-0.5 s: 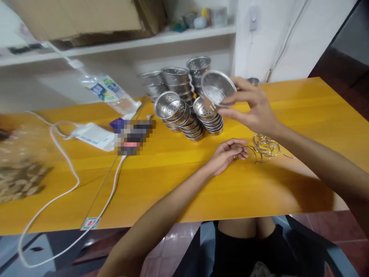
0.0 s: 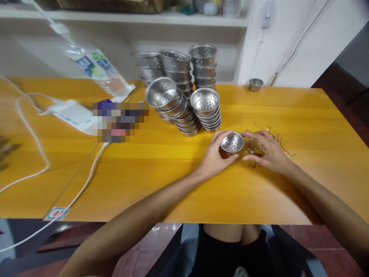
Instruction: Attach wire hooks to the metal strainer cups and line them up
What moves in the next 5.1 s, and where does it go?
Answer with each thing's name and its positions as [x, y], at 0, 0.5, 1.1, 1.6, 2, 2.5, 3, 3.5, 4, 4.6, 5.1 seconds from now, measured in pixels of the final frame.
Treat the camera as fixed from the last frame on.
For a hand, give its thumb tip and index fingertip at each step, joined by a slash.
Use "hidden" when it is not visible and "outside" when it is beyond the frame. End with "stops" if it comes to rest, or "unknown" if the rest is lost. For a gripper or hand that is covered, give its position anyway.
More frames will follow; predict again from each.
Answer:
perforated steel strainer cup: [232, 144] [233, 149] [233, 148] [238, 152] [241, 154] [239, 155] [232, 151] [232, 155] [232, 151] [271, 96] [267, 88]
curved wire hook: hidden hidden hidden [243, 146] [242, 150] [238, 154] [232, 153] [233, 156] [234, 149] hidden hidden
left hand: [239, 155]/[235, 132] [239, 160]/[233, 132] [238, 160]/[233, 133] [243, 166]/[236, 136] [244, 169]/[240, 147] [241, 166]/[243, 149] [240, 165]/[237, 147] [239, 169]/[236, 149] [241, 161]/[234, 145] [232, 154]/[236, 137] [230, 155]/[235, 144]
right hand: [244, 156]/[241, 137] [264, 128]/[259, 126] [261, 124]/[257, 124] [248, 145]/[241, 144] [246, 146]/[240, 146] [243, 154]/[237, 151] [236, 161]/[242, 159] [235, 163]/[244, 162] [240, 153]/[241, 147] [271, 96]/[278, 96] [273, 85]/[271, 90]

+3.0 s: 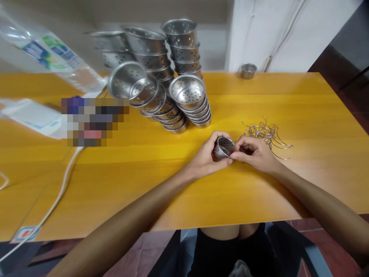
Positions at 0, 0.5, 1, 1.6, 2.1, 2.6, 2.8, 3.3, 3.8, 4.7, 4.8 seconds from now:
perforated steel strainer cup: [224, 148] [224, 152] [224, 148] [265, 82] [260, 74] stops
perforated steel strainer cup: [187, 92] [187, 92] [187, 92] [187, 92] [187, 92] [187, 92] [187, 92] [206, 69] [220, 136] [222, 138] [224, 138]
left hand: [234, 162]/[230, 142] [234, 166]/[229, 145] [235, 158]/[226, 140] [226, 150]/[229, 131] [223, 151]/[228, 139] [223, 148]/[229, 141] [223, 148]/[229, 143] [224, 148]/[226, 134] [226, 146]/[224, 123] [227, 150]/[224, 124] [227, 150]/[224, 124]
right hand: [229, 159]/[237, 155] [228, 161]/[238, 159] [233, 149]/[234, 142] [265, 82]/[272, 82] [267, 70]/[265, 75] [255, 95]/[254, 96] [211, 112]/[204, 91] [216, 90]/[214, 89] [256, 134]/[249, 131] [255, 129]/[247, 130] [253, 128]/[247, 129]

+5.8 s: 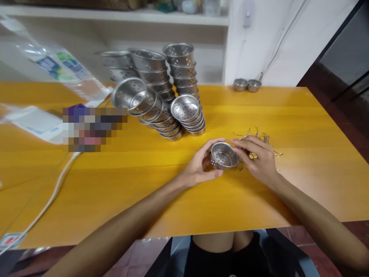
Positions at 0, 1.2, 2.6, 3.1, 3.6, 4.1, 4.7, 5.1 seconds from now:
perforated steel strainer cup: [224, 156] [217, 159] [228, 169] [229, 169] [231, 169] [230, 167] [216, 163] [215, 163]
curved wire hook: [232, 146] [232, 153] [224, 162] [225, 161] [224, 164] [233, 163] [222, 163] [220, 163]
left hand: [224, 176]/[225, 142] [229, 173]/[218, 149] [228, 191]/[233, 156] [229, 191]/[235, 160] [230, 189]/[232, 160] [231, 186]/[231, 163] [228, 181]/[222, 158] [225, 182]/[221, 159]
right hand: [237, 148]/[229, 146] [236, 147]/[233, 146] [228, 162]/[224, 164] [228, 160]/[224, 162] [229, 157]/[228, 157] [232, 148]/[230, 150] [225, 167]/[231, 169] [223, 171]/[230, 169]

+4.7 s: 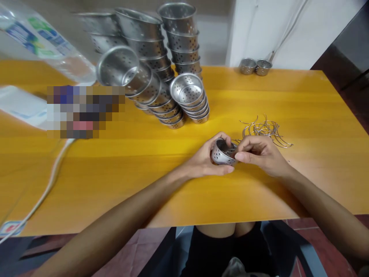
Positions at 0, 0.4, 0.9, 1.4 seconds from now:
perforated steel strainer cup: [223, 153] [222, 152] [223, 152] [254, 104]
left hand: [236, 172]/[228, 148] [233, 173]/[228, 149] [234, 173]/[228, 149] [238, 155]/[226, 115]
right hand: [234, 157]/[240, 159] [232, 161]/[238, 160] [233, 160]/[236, 158] [261, 102]/[265, 103]

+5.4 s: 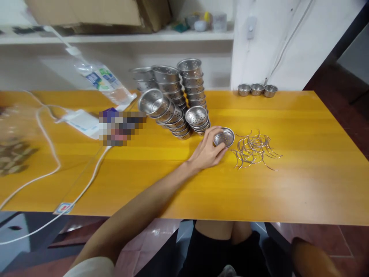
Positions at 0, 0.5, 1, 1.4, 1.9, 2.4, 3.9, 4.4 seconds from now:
perforated steel strainer cup: [224, 138] [225, 140] [226, 144] [225, 143] [221, 144] [222, 147] [211, 147] [211, 147]
curved wire hook: hidden hidden hidden [242, 132] [225, 136] [220, 138] [207, 145] [205, 145]
left hand: [226, 150]/[225, 149] [226, 150]/[225, 148] [230, 155]/[223, 146] [227, 155]/[221, 133] [221, 154]/[216, 130] [221, 157]/[217, 132] [219, 156]/[210, 142] [219, 156]/[210, 142]

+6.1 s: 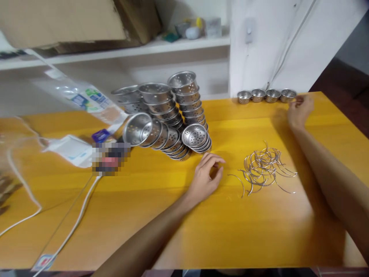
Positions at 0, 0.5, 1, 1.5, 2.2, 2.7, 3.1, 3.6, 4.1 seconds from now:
perforated steel strainer cup: [195, 136] [195, 136] [195, 136] [195, 136] [202, 139] [198, 131] [226, 168] [233, 184] [234, 188]
curved wire hook: [239, 181] [239, 181] [239, 181] [239, 181] [236, 179] [239, 184] [247, 176] [254, 168] [255, 175]
left hand: [220, 166]/[225, 165] [241, 186]/[243, 176] [240, 184]/[239, 184] [203, 155]/[205, 142] [203, 150]/[210, 141] [204, 144]/[202, 137] [232, 183]/[217, 177] [239, 207]/[226, 166] [239, 200]/[237, 176]
right hand: [294, 95]/[288, 98] [241, 188]/[236, 172] [244, 188]/[233, 176] [247, 175]/[252, 160] [245, 179]/[239, 180] [248, 184]/[243, 190] [255, 177]/[250, 180] [265, 171]/[256, 168] [263, 177]/[255, 175]

